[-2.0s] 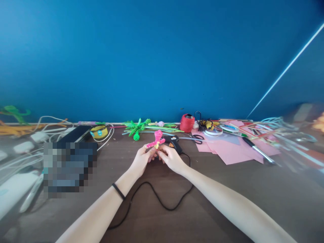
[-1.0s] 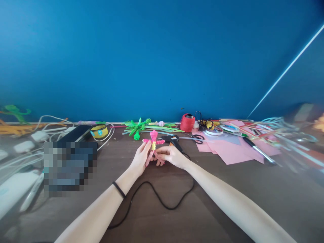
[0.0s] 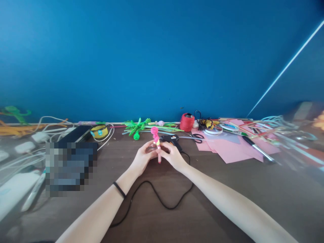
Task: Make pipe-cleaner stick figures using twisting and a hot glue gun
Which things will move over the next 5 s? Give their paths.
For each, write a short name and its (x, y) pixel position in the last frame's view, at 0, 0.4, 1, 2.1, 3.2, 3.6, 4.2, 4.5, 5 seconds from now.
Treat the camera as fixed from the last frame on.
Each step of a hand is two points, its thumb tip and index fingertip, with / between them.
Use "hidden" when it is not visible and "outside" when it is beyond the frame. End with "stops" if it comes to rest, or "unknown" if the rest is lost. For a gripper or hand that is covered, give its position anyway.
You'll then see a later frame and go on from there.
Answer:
left hand: (159, 151)/(158, 140) (155, 147)/(154, 141) (155, 146)/(152, 143) (156, 150)/(153, 140) (157, 148)/(152, 134) (157, 149)/(149, 133) (157, 148)/(158, 144) (157, 147)/(159, 144) (162, 150)/(158, 150)
right hand: (158, 150)/(155, 148) (162, 144)/(159, 142) (160, 146)/(157, 137) (159, 148)/(157, 143) (161, 147)/(165, 139) (161, 147)/(164, 140) (159, 149)/(165, 143) (160, 148)/(161, 143) (162, 145)/(163, 148)

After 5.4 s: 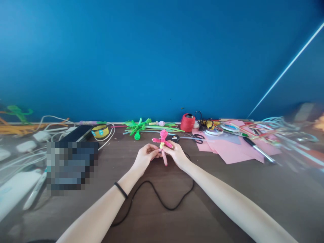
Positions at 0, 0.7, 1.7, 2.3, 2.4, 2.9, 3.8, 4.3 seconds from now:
bright pink pipe-cleaner figure: (162, 144) (160, 141) (124, 115) (119, 114) stops
green pipe-cleaner figure: (142, 124) (142, 124) (142, 124) (142, 124) (142, 124) (142, 124) (140, 123) (120, 114)
left hand: (161, 150)/(157, 150) (161, 148)/(159, 148) (125, 119)/(125, 120) (119, 120)/(118, 118) (119, 121)/(118, 119) (120, 120)/(122, 122) (137, 127)/(139, 126) (121, 119)/(121, 118)
right hand: (162, 147)/(163, 149) (160, 146)/(159, 148) (159, 152)/(155, 153) stops

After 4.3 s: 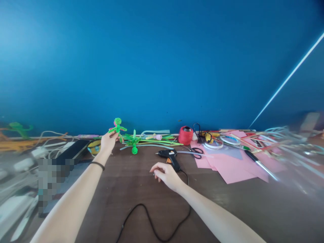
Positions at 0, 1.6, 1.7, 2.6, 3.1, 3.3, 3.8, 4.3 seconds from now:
green pipe-cleaner figure: (117, 129) (112, 132) (112, 132) (112, 131) (111, 131) (111, 131) (114, 132) (114, 132)
green pipe-cleaner figure: (134, 143) (134, 143) (134, 143) (134, 143) (134, 143) (134, 143) (134, 143) (128, 141)
left hand: (118, 134)/(119, 132) (114, 140)/(116, 135) unknown

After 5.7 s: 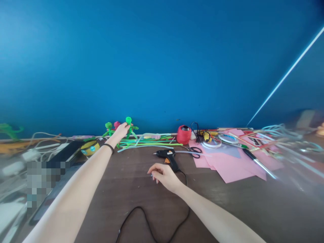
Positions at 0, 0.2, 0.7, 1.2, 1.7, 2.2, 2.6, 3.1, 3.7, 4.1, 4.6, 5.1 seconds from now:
pastel multicolored pipe-cleaner figure: (151, 136) (151, 136) (151, 136) (151, 138) (151, 138) (151, 140) (152, 139) (149, 132) (147, 125) (150, 126) (146, 118) (144, 120)
light blue pipe cleaners: (150, 134) (150, 134) (150, 134) (158, 143) (159, 143) (158, 142) (158, 143) (158, 143) (156, 130) (160, 142) stops
left hand: (130, 126)/(131, 128) (130, 126)/(130, 129) (134, 126)/(133, 120) (148, 137)/(151, 139) (148, 140)/(151, 139) (145, 136)/(150, 138) (145, 140)/(149, 140) (144, 135)/(148, 131) (144, 127)/(148, 125) (149, 130)/(151, 128) (147, 120)/(148, 117) (147, 124)/(148, 121)

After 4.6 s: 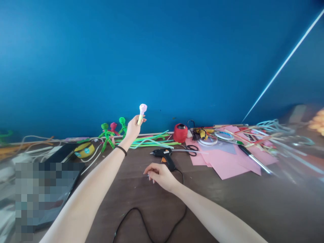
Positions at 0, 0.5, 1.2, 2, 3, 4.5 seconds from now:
pastel multicolored pipe-cleaner figure: (141, 117) (139, 120) (144, 126) (142, 129) stops
left hand: (142, 120)/(144, 117) (143, 124)/(143, 121) (145, 128)/(146, 129) (143, 131)/(144, 136) (143, 176)/(145, 166) (143, 178)/(145, 168)

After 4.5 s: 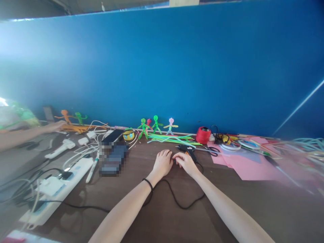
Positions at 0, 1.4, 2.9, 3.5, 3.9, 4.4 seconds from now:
black hot glue gun: (189, 150) (205, 156) stops
light blue pipe cleaners: (181, 140) (181, 140) (181, 140) (175, 139) (174, 139) (174, 135)
right hand: (177, 159)/(173, 159) (205, 151)/(201, 148) (172, 141)/(173, 139) (164, 139)/(164, 137) (165, 138)/(165, 138) (167, 136)/(165, 136)

